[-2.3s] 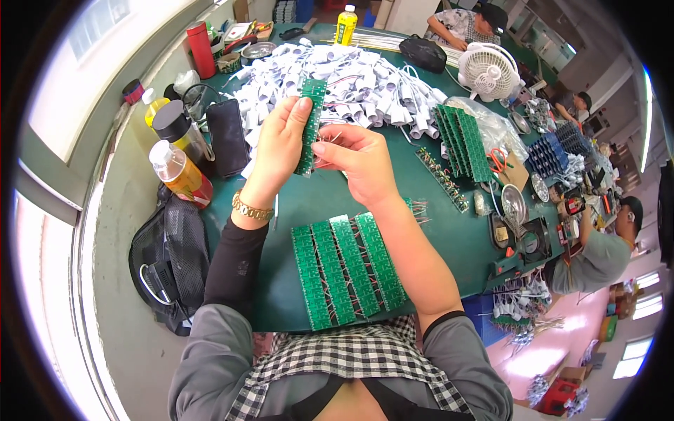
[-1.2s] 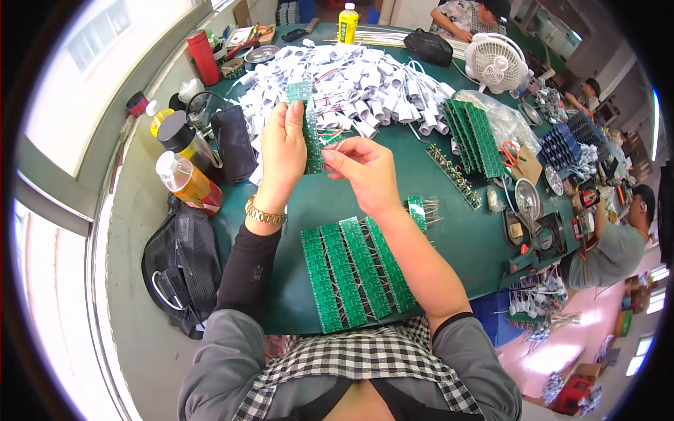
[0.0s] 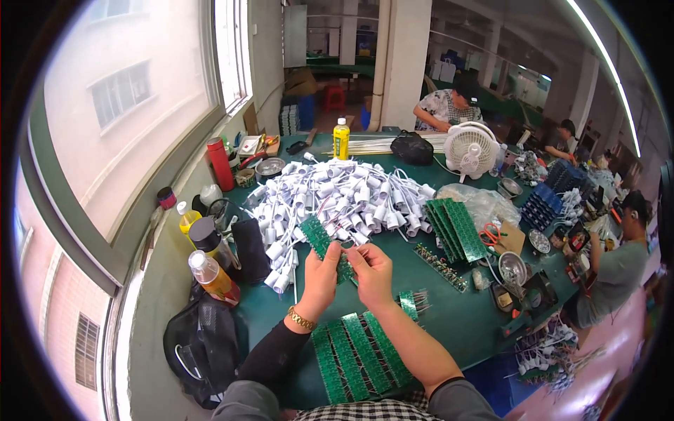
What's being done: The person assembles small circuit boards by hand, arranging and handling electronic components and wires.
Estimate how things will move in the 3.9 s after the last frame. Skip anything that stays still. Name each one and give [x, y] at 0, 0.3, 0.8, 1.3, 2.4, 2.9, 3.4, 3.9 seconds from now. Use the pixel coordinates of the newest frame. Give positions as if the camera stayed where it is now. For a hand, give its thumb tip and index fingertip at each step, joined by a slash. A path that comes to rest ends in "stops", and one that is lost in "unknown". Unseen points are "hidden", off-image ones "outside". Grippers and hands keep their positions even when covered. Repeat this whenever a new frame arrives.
medium-length green circuit board strip: [327, 248] [315, 247] [355, 263] [354, 274] [428, 346] [430, 346] [430, 347] [433, 354]
left hand: [333, 243]/[338, 249] [317, 238]/[318, 242] [351, 257]/[355, 259] [348, 275]/[354, 264] [397, 292]/[397, 281] [400, 288]/[403, 277] [407, 298]/[414, 290] [412, 337]/[423, 310]
right hand: [350, 251]/[348, 251] [395, 237]/[393, 240] [364, 258]/[362, 255] [360, 274]/[369, 246] [443, 329]/[433, 321] [423, 345]/[427, 322] [427, 343]/[431, 325] [432, 346]/[433, 321]

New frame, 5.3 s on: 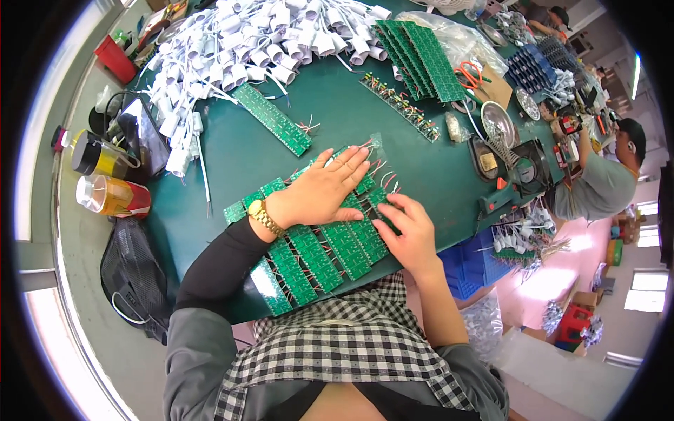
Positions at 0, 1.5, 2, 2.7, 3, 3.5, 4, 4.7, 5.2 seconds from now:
medium-length green circuit board strip: [388, 219] [325, 245] stops
long green circuit board strip with red and white wires: [273, 120] [281, 112] [243, 104] [264, 157] [257, 175] [212, 179] [229, 164] [227, 170] [240, 185]
short green circuit board piece: [364, 183] [345, 171] stops
left hand: [360, 216]/[367, 163] [240, 120]/[245, 92] [265, 126]/[265, 130] [261, 116]/[269, 133] [261, 133]/[275, 143] [200, 137]/[239, 110] [217, 136]/[240, 114] [199, 129]/[218, 111] [233, 139]/[253, 105]
right hand: [380, 222]/[384, 208] [275, 119]/[281, 99] [241, 137]/[274, 37] [257, 95]/[263, 96] [260, 106]/[271, 111] [379, 54]/[367, 59] [260, 132]/[252, 118] [248, 191]/[249, 138] [273, 167]/[261, 151]

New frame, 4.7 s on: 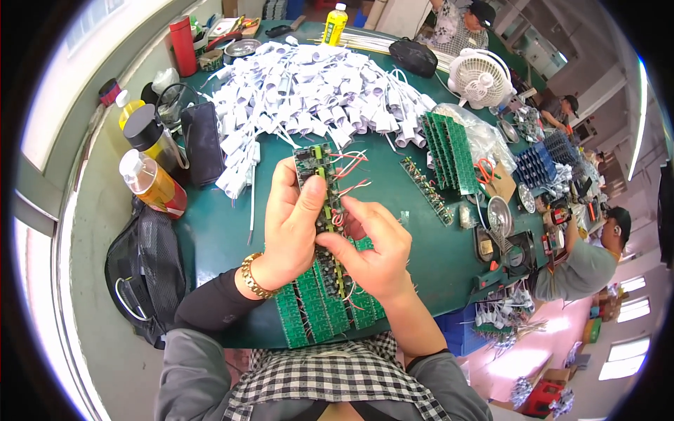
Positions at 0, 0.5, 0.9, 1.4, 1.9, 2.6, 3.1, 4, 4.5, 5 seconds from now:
long green circuit board strip with red and white wires: [327, 219] [332, 233] [343, 234] [344, 242] [377, 237] [379, 241] [358, 230] [336, 207] [342, 213] [344, 209]
left hand: [312, 177]/[324, 166] [342, 198]/[351, 172] [341, 199]/[353, 179] [337, 208]/[360, 181] [387, 248]/[385, 220] [382, 248]/[385, 223] [367, 235]/[371, 207] [343, 214]/[352, 179] [351, 212]/[353, 197] [356, 212]/[358, 190]
right hand: [325, 238]/[344, 198] [350, 225]/[345, 210] [363, 220]/[361, 212] [371, 243]/[374, 227] [392, 223]/[401, 220] [402, 241]/[406, 228] [472, 212]/[470, 209] [428, 231]/[430, 231] [357, 236]/[355, 226] [362, 230]/[363, 223]

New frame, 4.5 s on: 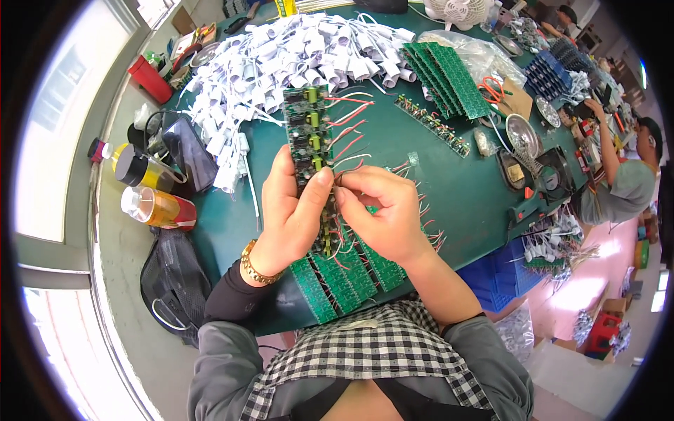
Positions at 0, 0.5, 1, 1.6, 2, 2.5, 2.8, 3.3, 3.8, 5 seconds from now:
long green circuit board strip with red and white wires: [314, 174] [319, 169] [304, 166] [318, 167] [313, 177] [318, 171] [314, 170] [311, 170] [316, 164] [301, 156]
left hand: [322, 169]/[321, 153] [328, 168]/[326, 145] [303, 162]/[302, 135] [324, 168]/[323, 140] [309, 170]/[312, 146] [323, 172]/[315, 141] [321, 173]/[315, 144] [301, 160]/[303, 136] [331, 169]/[319, 146] [336, 185]/[304, 146]
right hand: [339, 193]/[335, 183] [349, 185]/[348, 178] [364, 194]/[359, 174] [346, 188]/[343, 182] [370, 197]/[372, 192] [349, 187]/[347, 173] [358, 183]/[358, 181] [376, 197]/[373, 192] [360, 194]/[357, 185] [348, 224]/[358, 186]

